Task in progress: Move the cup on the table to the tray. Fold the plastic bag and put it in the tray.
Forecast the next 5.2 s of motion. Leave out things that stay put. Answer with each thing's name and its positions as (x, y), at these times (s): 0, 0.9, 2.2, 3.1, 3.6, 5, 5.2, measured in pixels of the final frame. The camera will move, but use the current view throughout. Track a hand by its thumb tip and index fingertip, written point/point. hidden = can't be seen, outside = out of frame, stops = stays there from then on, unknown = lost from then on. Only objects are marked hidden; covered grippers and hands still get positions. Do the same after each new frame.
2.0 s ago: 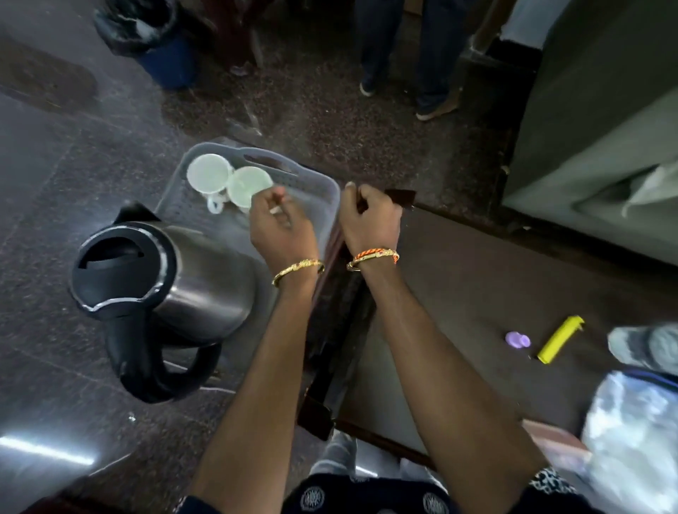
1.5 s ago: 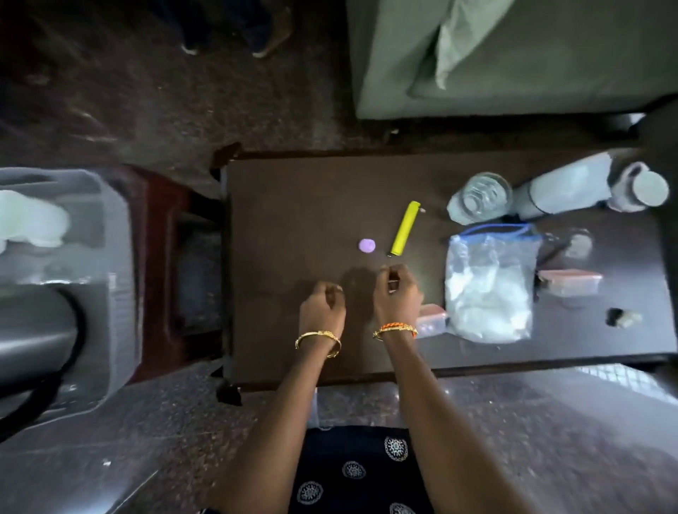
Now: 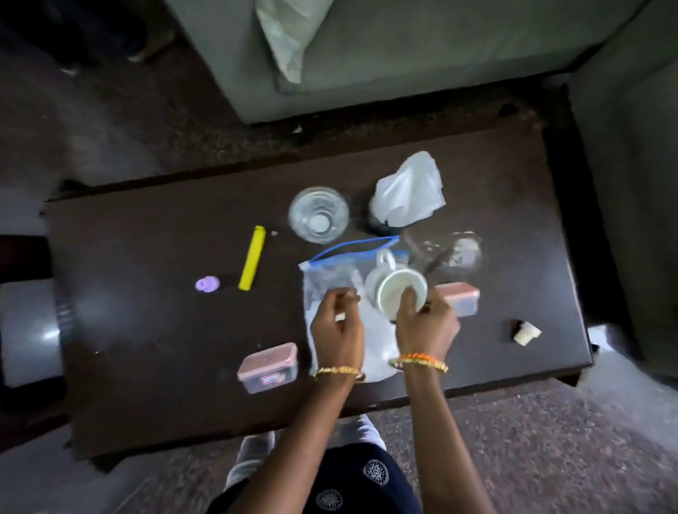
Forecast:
white mug with handle: (396, 288) outside outside stops
clear zip plastic bag: (355, 307) (355, 307) (355, 307) (357, 311) (348, 326) outside outside
left hand: (349, 293)/(359, 294) outside outside (312, 295)/(304, 290) (313, 316)/(301, 291) outside outside
right hand: (413, 288)/(411, 285) outside outside (398, 293)/(400, 288) (385, 305)/(388, 284) outside outside

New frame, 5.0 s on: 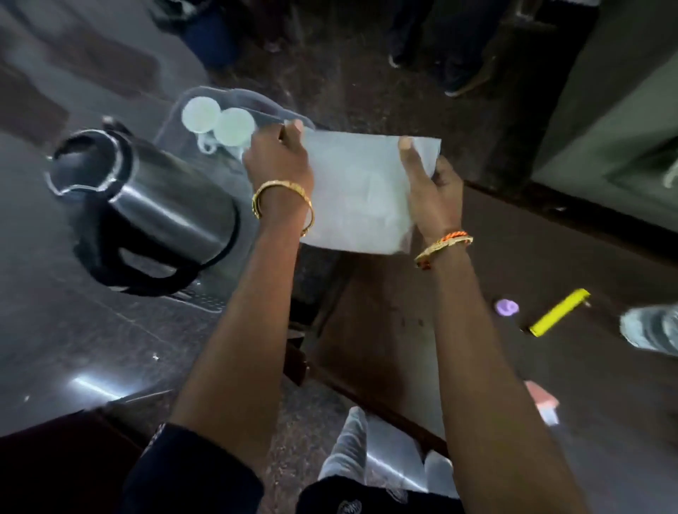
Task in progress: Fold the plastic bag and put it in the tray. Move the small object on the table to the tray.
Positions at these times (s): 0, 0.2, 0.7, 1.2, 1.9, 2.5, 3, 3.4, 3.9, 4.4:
clear zip plastic bag: (360, 192) (283, 146) (205, 101) (201, 118) (208, 131) stops
small box with pink lid: (542, 402) (542, 402) (542, 402) (542, 402) (542, 402) (528, 402) (637, 431) (664, 416) (622, 410) (409, 280)
small box with pink lid: outside outside outside outside outside outside outside outside (652, 445) (469, 307)
left hand: (287, 117)/(290, 138) (213, 66)/(196, 80) (205, 96)/(189, 100) (200, 82)/(220, 134) (343, 179)/(336, 170) (536, 431)/(501, 395) (629, 461)/(606, 417) outside/(623, 385) (599, 389)/(583, 390) (380, 275)/(377, 273)
right hand: (401, 141)/(401, 166) (311, 130)/(320, 127) (239, 101)/(252, 106) (234, 111)/(247, 124) (399, 169)/(386, 200) (665, 473)/(641, 472) outside outside (673, 467)/outside (487, 321)/(486, 314)

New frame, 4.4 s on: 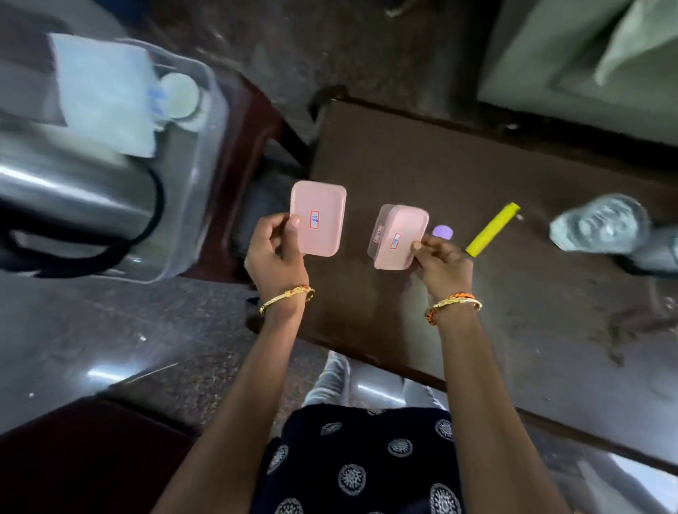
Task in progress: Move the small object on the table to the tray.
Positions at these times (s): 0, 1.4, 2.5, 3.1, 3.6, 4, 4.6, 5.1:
small box with pink lid: (317, 218) (140, 171) (170, 173) stops
small box with pink lid: (398, 237) (150, 135) (159, 140) stops
small purple cap: (443, 232) (443, 232) (443, 232) (530, 279) (619, 327) (677, 402) (657, 384) (524, 292)
small white cap: outside outside outside outside outside outside outside (554, 307)
left hand: (289, 219)/(288, 217) (112, 166)/(148, 148) (206, 156)/(197, 155) (444, 228)/(451, 216) (618, 326)/(633, 323) (645, 355)/(666, 352) (640, 374)/(642, 371) (503, 294)/(510, 287)
right hand: (411, 247)/(411, 241) (162, 139)/(160, 137) (275, 166)/(266, 193) (496, 267)/(489, 285) outside outside outside (546, 305)/(568, 316)

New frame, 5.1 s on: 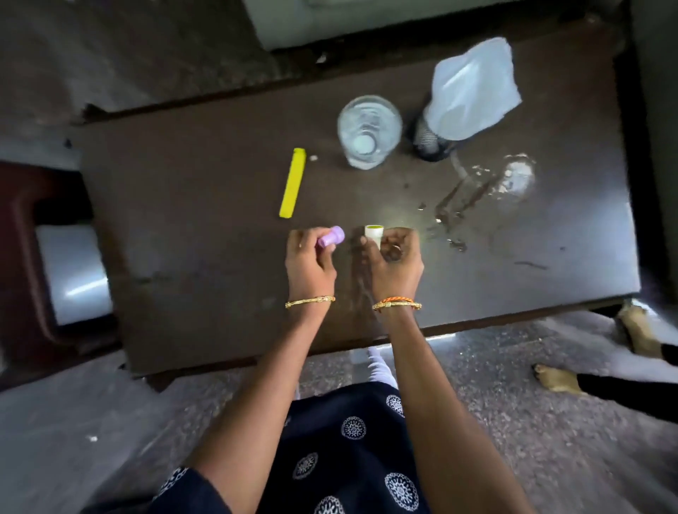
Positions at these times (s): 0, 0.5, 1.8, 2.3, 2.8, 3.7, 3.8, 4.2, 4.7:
small purple cap: (332, 237) outside outside outside stops
small white cap: (373, 235) (33, 284) outside outside outside outside outside hidden hidden
yellow bag clip: (292, 182) (292, 182) (292, 182) (292, 182) (287, 177) (123, 294) (41, 318) outside outside
left hand: (321, 248)/(325, 238) outside outside (38, 302)/(54, 294) (268, 215)/(276, 199) (63, 360)/(68, 357) outside outside outside
right hand: (364, 237)/(384, 238) (41, 288)/(38, 270) outside (121, 255)/(132, 284) (273, 204)/(288, 208) (139, 314)/(137, 304) (61, 330)/(57, 321) outside outside

